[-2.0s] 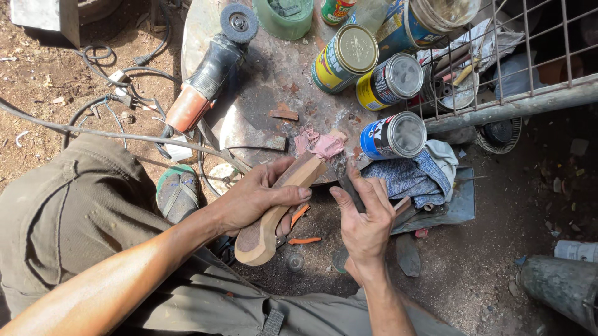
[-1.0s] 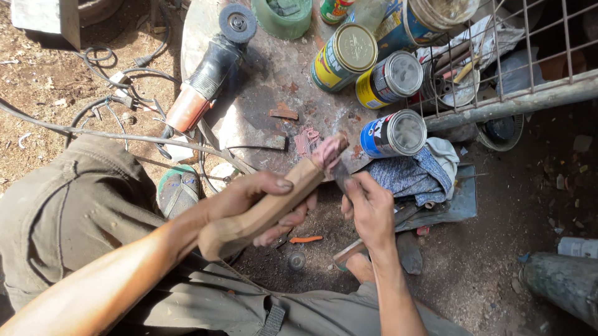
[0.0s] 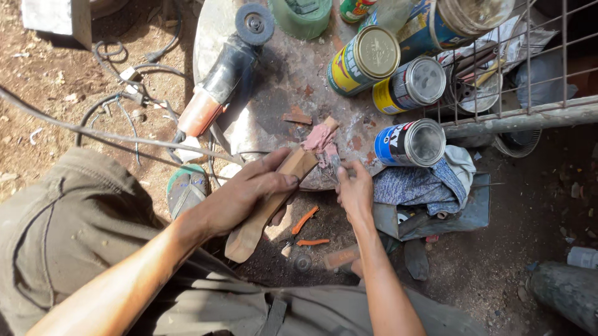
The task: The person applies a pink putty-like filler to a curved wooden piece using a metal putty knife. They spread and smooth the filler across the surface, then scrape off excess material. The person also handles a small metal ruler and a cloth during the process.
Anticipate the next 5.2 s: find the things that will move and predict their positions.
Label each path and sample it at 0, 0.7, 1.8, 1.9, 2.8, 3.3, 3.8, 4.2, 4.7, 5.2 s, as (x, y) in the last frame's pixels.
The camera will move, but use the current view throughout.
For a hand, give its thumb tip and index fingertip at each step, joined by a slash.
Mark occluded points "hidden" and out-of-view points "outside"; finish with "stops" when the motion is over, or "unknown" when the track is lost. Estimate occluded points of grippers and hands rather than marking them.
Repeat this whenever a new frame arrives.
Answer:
curved wooden handle: (278, 191) (292, 196) (297, 221) (296, 222) (307, 207) (309, 193) (308, 195) (312, 201) (310, 203) (291, 218)
metal try square with wooden stock: (344, 191) (375, 184) (398, 217) (397, 216) (388, 230) (382, 231) (401, 230) (408, 238) (422, 232) (396, 211)
left hand: (294, 180)/(298, 155) (308, 193)/(319, 174) (317, 223)/(332, 195) (314, 220)/(329, 188) (323, 221)/(331, 179) (320, 214)/(314, 180) (317, 215)/(315, 181) (319, 219)/(325, 183) (312, 205)/(329, 174) (302, 189)/(324, 183)
right hand: (338, 169)/(337, 168) (381, 172)/(375, 155) (360, 204)/(377, 182) (359, 207)/(375, 187) (360, 219)/(379, 195) (363, 229)/(374, 201) (371, 224)/(392, 200) (365, 220)/(382, 198) (385, 222)/(407, 202) (375, 215)/(394, 194)

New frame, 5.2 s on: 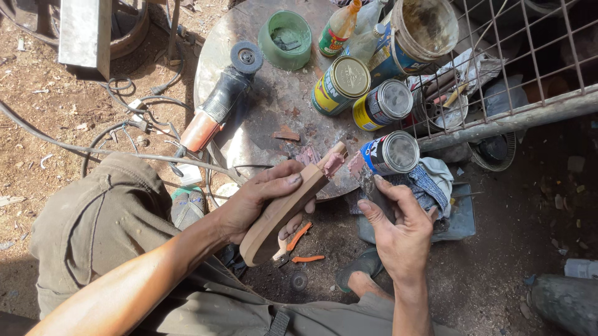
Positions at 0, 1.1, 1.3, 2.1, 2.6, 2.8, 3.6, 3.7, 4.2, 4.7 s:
curved wooden handle: (288, 203) (282, 229) (284, 223) (285, 219) (284, 222) (282, 222) (284, 219) (283, 218) (287, 204) (303, 184)
metal try square with wooden stock: (378, 198) (483, 159) (492, 145) (477, 212) (493, 195) (510, 188) (486, 169) (476, 166) (464, 184) (369, 190)
left hand: (296, 176)/(315, 174) (314, 222)/(313, 234) (311, 211)/(318, 215) (309, 194)/(325, 202) (308, 201)/(325, 205) (307, 198)/(322, 205) (308, 194)/(324, 198) (309, 193)/(325, 198) (302, 179)/(320, 185) (313, 196)/(312, 164)
right hand: (362, 204)/(376, 183) (407, 220)/(369, 201) (415, 202)/(378, 185) (408, 209)/(399, 189) (421, 202)/(407, 180) (439, 194)/(423, 172) (425, 197)/(392, 178) (418, 191)/(391, 172) (401, 182)/(405, 155) (357, 194)/(366, 176)

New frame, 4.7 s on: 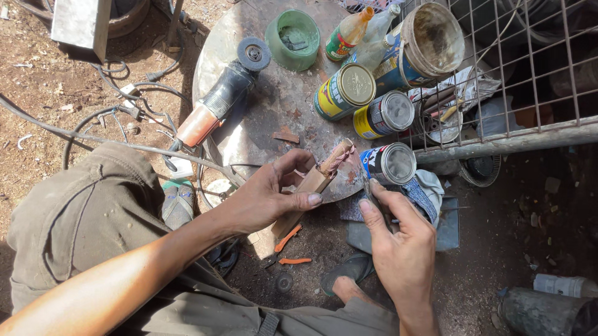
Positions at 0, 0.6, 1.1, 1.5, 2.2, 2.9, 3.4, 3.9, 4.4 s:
curved wooden handle: (308, 189) (306, 181) (302, 184) (302, 178) (304, 177) (301, 178) (287, 205) (286, 204) (300, 181)
metal try square with wooden stock: (376, 201) (366, 215) (357, 201) (357, 214) (367, 215) (391, 229) (400, 217) (393, 213) (385, 227)
left hand: (319, 202)/(317, 169) (316, 198)/(310, 159) (320, 199)/(312, 161) (316, 198)/(309, 160) (312, 192)/(304, 155) (312, 197)/(296, 166) (309, 182)/(304, 176) (308, 183)/(304, 173) (309, 188)/(300, 168)
right hand: (364, 203)/(373, 186) (349, 217)/(349, 198) (342, 204)/(344, 187) (355, 219)/(357, 199) (355, 216)/(357, 199) (347, 204)/(352, 175) (354, 199)/(354, 174) (365, 198)/(370, 173) (348, 201)/(355, 177)

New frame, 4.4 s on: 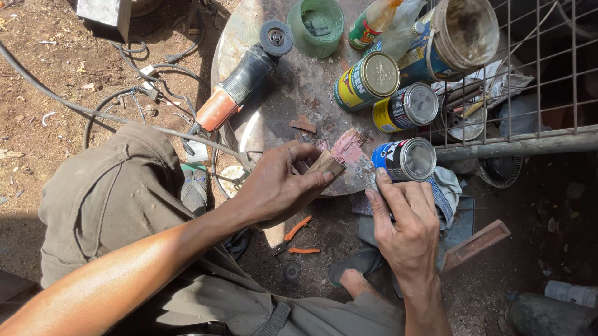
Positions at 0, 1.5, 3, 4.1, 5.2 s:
curved wooden handle: (320, 170) (325, 180) (322, 184) (307, 207) (322, 221)
metal try square with wooden stock: (406, 222) (455, 218) (405, 228) (478, 227) (471, 228)
left hand: (329, 178)/(319, 158) (330, 185)/(324, 168) (329, 177)/(335, 161) (332, 180)/(342, 188) (338, 221)/(331, 206)
right hand: (369, 193)/(378, 169) (409, 192)/(422, 169) (373, 208)/(388, 187) (428, 221)/(414, 204) (412, 236)/(386, 217)

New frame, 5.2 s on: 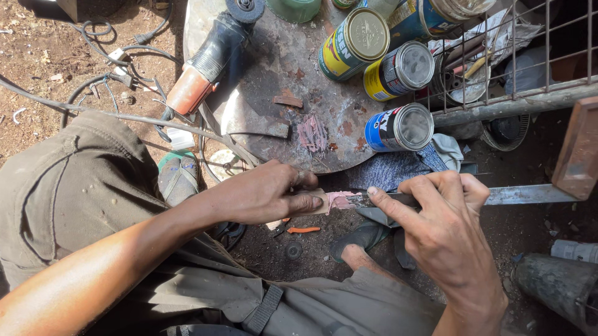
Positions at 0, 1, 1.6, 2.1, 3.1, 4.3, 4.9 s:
curved wooden handle: (308, 202) (310, 168) (293, 178) (302, 169) (288, 179) (281, 189) (283, 190)
metal try square with wooden stock: (462, 197) (376, 194) (385, 185) (391, 199) (393, 202) (458, 199) (464, 199)
left hand: (323, 201)/(317, 185) (315, 169)/(309, 150) (306, 156)/(310, 160) (303, 155)/(307, 161) (301, 151)/(315, 149) (291, 146)/(310, 152) (307, 168)/(322, 166)
right hand: (401, 210)/(373, 192) (379, 192)/(370, 185) (382, 195)/(378, 167) (352, 185)/(358, 158) (355, 189)/(357, 160) (408, 179)/(412, 146) (423, 196)/(392, 167)

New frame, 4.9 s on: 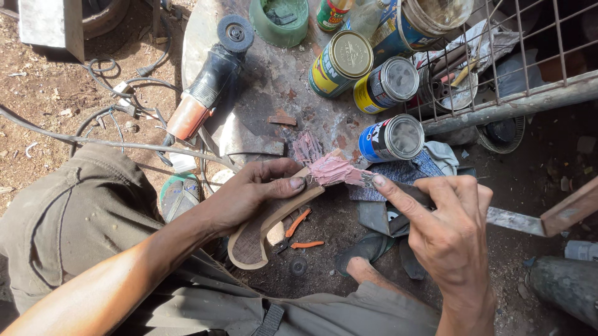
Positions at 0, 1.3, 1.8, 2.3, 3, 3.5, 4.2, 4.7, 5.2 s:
curved wooden handle: (278, 207) (287, 196) (283, 194) (288, 176) (279, 205) (280, 214) (286, 218) (286, 227) (285, 218)
metal try square with wooden stock: (453, 206) (351, 203) (373, 216) (353, 219) (388, 218) (416, 204) (415, 202) (437, 198) (440, 206)
left hand: (300, 185)/(315, 182) (286, 169)/(306, 155) (282, 163)/(295, 152) (293, 175)/(288, 149) (292, 175)/(307, 167) (291, 179)/(313, 177) (291, 180)/(309, 168) (296, 191)/(316, 196) (305, 194)/(314, 189)
right hand: (414, 206)/(380, 179) (346, 209)/(352, 178) (361, 217)/(359, 185) (342, 227)/(339, 192) (352, 214)/(349, 180) (378, 198)/(380, 167) (378, 210)/(370, 179) (404, 206)/(381, 186) (401, 211)/(376, 192)

